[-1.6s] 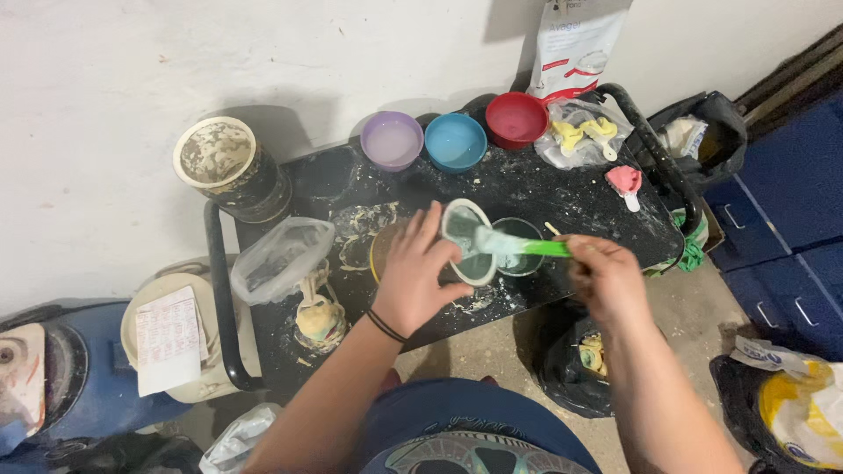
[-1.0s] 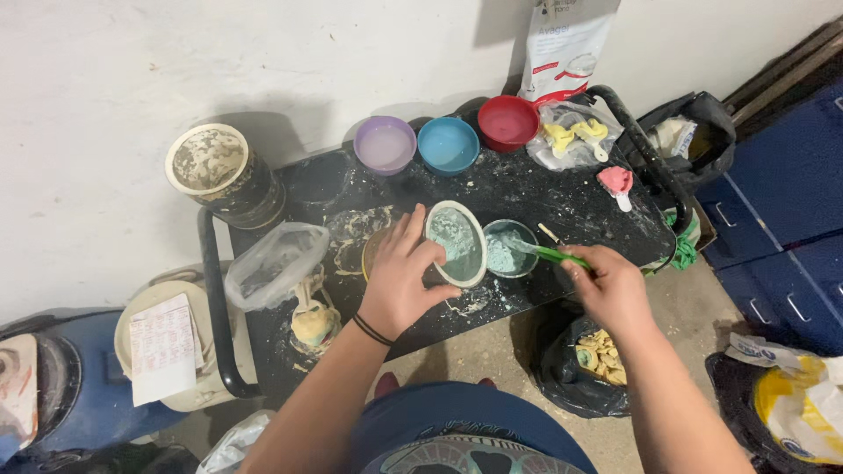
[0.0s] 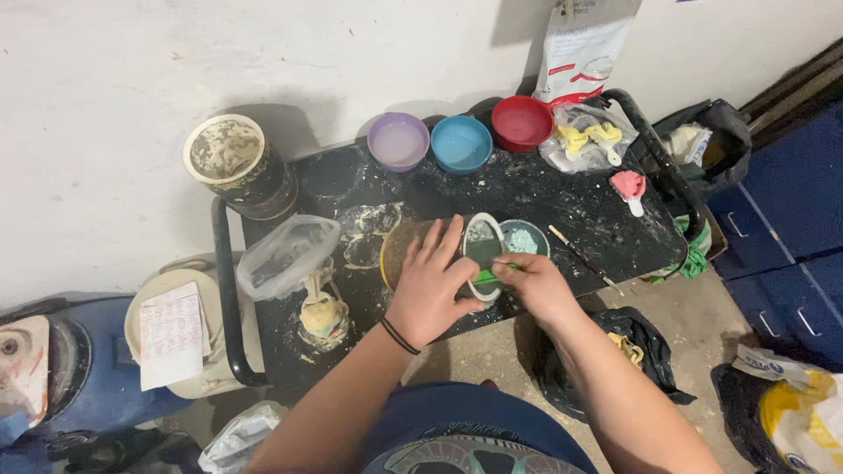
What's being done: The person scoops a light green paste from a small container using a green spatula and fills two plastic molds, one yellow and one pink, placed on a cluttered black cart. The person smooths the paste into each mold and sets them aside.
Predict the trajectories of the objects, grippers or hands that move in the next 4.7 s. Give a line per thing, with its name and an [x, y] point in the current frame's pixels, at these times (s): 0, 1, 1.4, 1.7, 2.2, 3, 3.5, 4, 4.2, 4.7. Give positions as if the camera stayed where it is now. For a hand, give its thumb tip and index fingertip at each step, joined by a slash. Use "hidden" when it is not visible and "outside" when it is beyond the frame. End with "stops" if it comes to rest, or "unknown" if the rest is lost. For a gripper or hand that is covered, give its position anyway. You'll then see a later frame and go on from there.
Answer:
white-rimmed jar of green powder: [445, 257] [437, 243] [439, 244] [432, 244] [405, 237] [322, 145] stops
green spatula: [489, 275] [560, 246] [558, 256] [558, 257] [549, 267] [500, 276] stops
gray-green mixing bowl: [523, 245] [523, 245] [523, 245] [523, 245] [514, 249] [481, 251] [483, 246] [486, 248] [488, 251] [489, 255]
red bowl: [522, 122] [522, 122] [522, 122] [522, 122] [522, 122] [522, 122] [522, 122] [524, 123] [537, 135] [559, 224]
left hand: [479, 306]/[468, 278] [470, 287]/[451, 257] [469, 289]/[451, 261] [460, 289]/[441, 259] [408, 270]/[380, 252] [329, 161]/[309, 156] [455, 256]/[446, 241] [461, 255]/[459, 231] [461, 255]/[463, 231] [465, 248]/[460, 231]
right hand: [492, 265]/[486, 264] [576, 262]/[576, 255] [570, 275]/[565, 261] [577, 261]/[574, 252] [544, 242]/[539, 249] [533, 274]/[532, 254] [540, 195]/[540, 184] [527, 148]/[535, 144] [541, 165]/[551, 158] [573, 265]/[586, 252]

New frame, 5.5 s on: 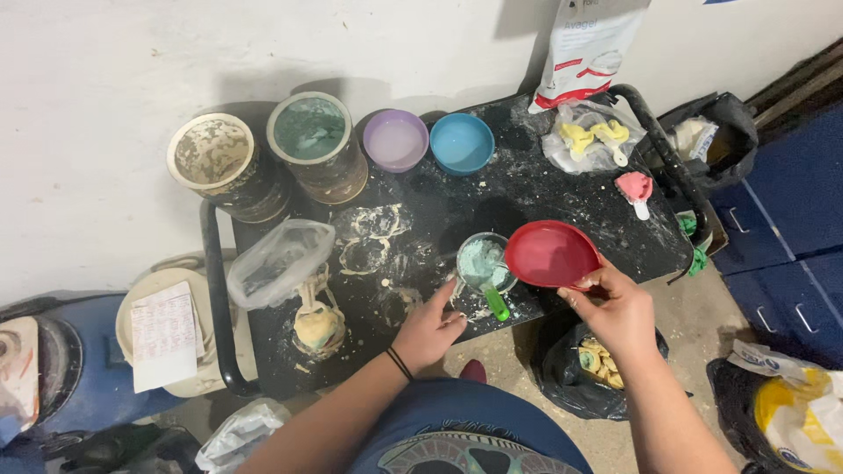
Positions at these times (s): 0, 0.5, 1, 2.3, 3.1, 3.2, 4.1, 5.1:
red bowl: [552, 254] [553, 252] [551, 217] [518, 130] stops
plastic bag with yellow dental molds: [593, 137] [593, 137] [593, 137] [593, 137] [595, 132] [596, 133] [559, 199] [559, 194]
left hand: [463, 321]/[451, 282] [463, 321]/[451, 282] [463, 323]/[450, 285] [467, 313]/[466, 295] [465, 316]/[465, 300] stops
right hand: [561, 294]/[577, 283] [563, 290]/[578, 280] [558, 253]/[576, 246] [566, 182]/[575, 171] [584, 173]/[584, 173] [587, 172]/[588, 170] [569, 250]/[570, 237] [533, 223]/[543, 216]

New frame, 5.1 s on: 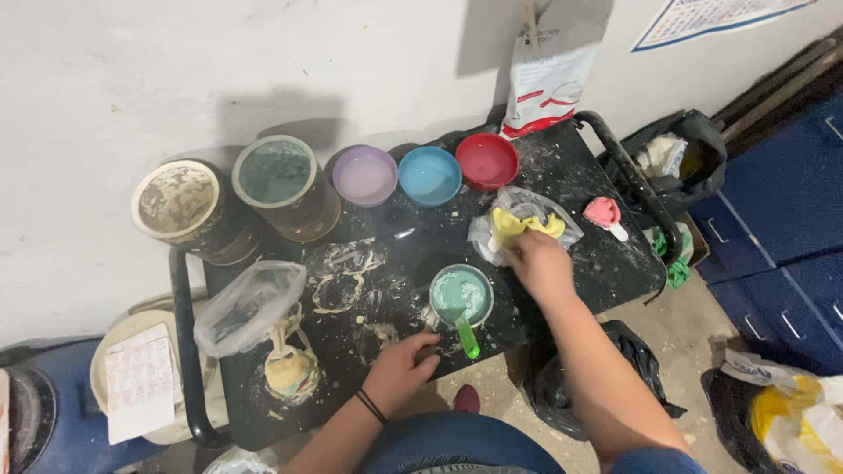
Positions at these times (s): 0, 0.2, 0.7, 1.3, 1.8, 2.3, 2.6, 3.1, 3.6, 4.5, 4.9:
green spatula: [465, 333] [465, 333] [465, 333] [465, 333] [465, 333] [455, 343] [486, 304] [465, 333] [463, 316] [475, 336] [475, 336]
gray-green mixing bowl: [461, 296] [461, 296] [462, 299] [462, 296] [455, 305] [452, 305] [450, 308] [453, 308] [449, 305] stops
plastic bag with yellow dental molds: [526, 225] [526, 227] [519, 264] [525, 262] [519, 261] [495, 253] stops
pink dental mold: [603, 213] [603, 213] [603, 213] [605, 243] [602, 260] stops
left hand: [435, 358]/[438, 339] [438, 355]/[441, 338] [435, 307]/[427, 289] [443, 301]/[436, 276] [432, 312]/[433, 281] [428, 340]/[426, 280] [454, 347]/[434, 275] [454, 346]/[435, 278] [454, 338]/[435, 280] [446, 359]/[418, 280] [414, 381]/[397, 321]
right hand: [504, 254]/[513, 247] [515, 264]/[516, 253] [543, 279]/[549, 280] [598, 261]/[615, 264] [562, 281]/[570, 271] [465, 360]/[450, 323] [471, 312]/[476, 305] [455, 335]/[448, 326] [452, 324]/[450, 315] [513, 228]/[520, 201] [490, 190]/[495, 191]

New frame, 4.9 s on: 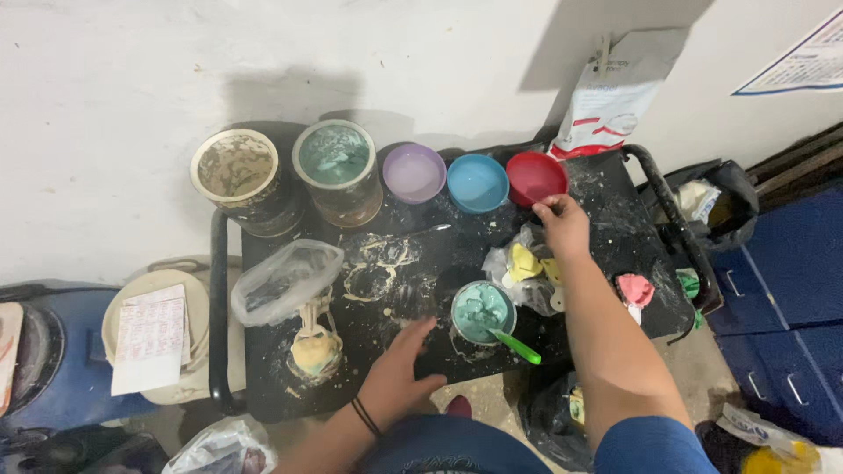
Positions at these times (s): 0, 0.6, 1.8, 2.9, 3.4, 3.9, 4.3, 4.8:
green spatula: [511, 344] [511, 344] [511, 344] [511, 344] [526, 333] [515, 339] [523, 313] [520, 308]
red bowl: [536, 179] [551, 279] [546, 303] [543, 179] stops
left hand: [446, 380]/[435, 319] [461, 382]/[457, 323] [464, 391]/[456, 327] [472, 368]/[454, 301] [492, 351]/[476, 279] [491, 354]/[476, 280] [488, 349]/[475, 283] [491, 349]/[477, 287]
right hand: [538, 206]/[543, 208] [558, 318]/[573, 315] [554, 341]/[570, 335] [555, 221]/[569, 189] [510, 337]/[504, 326] [504, 345]/[497, 333] [513, 315]/[503, 310] [504, 309]/[499, 304]

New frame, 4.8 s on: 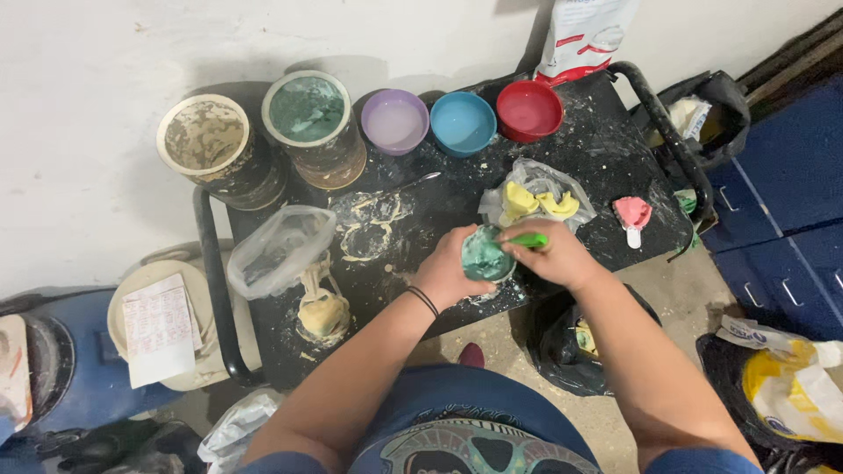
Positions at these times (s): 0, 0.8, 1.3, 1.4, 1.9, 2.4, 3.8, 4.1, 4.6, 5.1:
green spatula: [519, 241] [507, 266] [509, 266] [501, 251] [504, 250] [508, 246] [510, 242] [502, 264] [518, 250] [502, 233]
gray-green mixing bowl: [486, 254] [485, 253] [485, 253] [483, 251] [484, 252] [484, 252] [486, 252] [486, 250] [474, 244] [492, 275]
left hand: [494, 285]/[473, 228] [494, 280]/[474, 230] [493, 283]/[473, 227] [493, 281]/[473, 230] [494, 280]/[472, 229] [495, 281]/[471, 226] [496, 282]/[470, 223] [499, 281]/[468, 220] [479, 279]/[461, 211] [486, 241]/[491, 232]
right hand: [503, 245]/[497, 241] [495, 273]/[488, 265] [498, 272]/[490, 266] [488, 260]/[481, 253] [492, 255]/[484, 252] [495, 250]/[487, 246] [497, 245]/[491, 240] [488, 270]/[486, 261] [524, 250]/[525, 245] [526, 227]/[527, 224]

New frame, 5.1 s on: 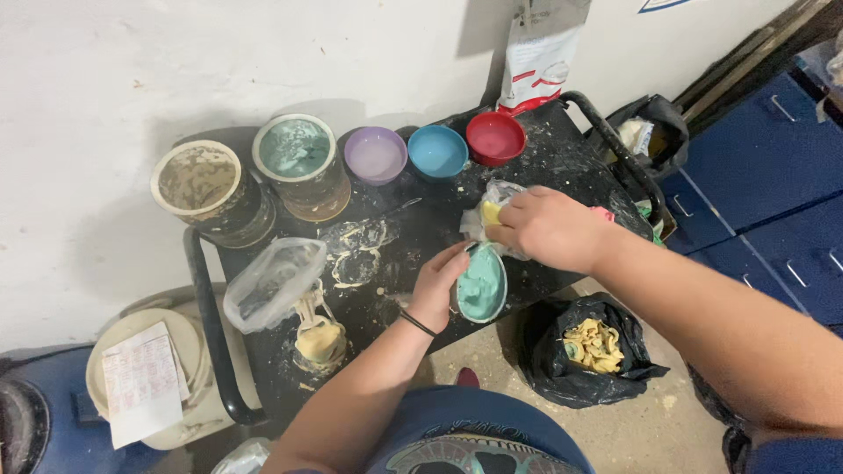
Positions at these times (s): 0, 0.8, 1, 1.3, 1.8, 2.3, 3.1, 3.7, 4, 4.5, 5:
green spatula: [485, 242] [512, 225] [494, 257] [494, 246] [494, 260] [501, 257] [517, 274] [497, 295] [479, 291] [478, 304] [535, 292]
gray-green mixing bowl: [479, 283] [481, 256] [470, 242] [482, 252] [473, 250] [479, 255] [491, 270] [484, 278] [471, 278] [464, 280] [504, 280]
left hand: [471, 252]/[474, 244] [464, 232]/[471, 221] [455, 223]/[452, 208] [456, 228]/[464, 223] [447, 226]/[460, 228] [455, 226]/[465, 229] [469, 239]/[481, 248] [467, 247]/[477, 252] [455, 245]/[462, 251] [446, 246]/[456, 251] [476, 250]/[485, 256]
right hand: [505, 234]/[506, 231] [537, 232]/[524, 222] [512, 273]/[518, 272] [508, 251]/[518, 250] [518, 264]/[525, 276] [524, 255]/[529, 263] [536, 277]/[540, 298] [519, 300]/[529, 313] [501, 299]/[507, 310] [500, 309]/[505, 317] [555, 300]/[560, 299]

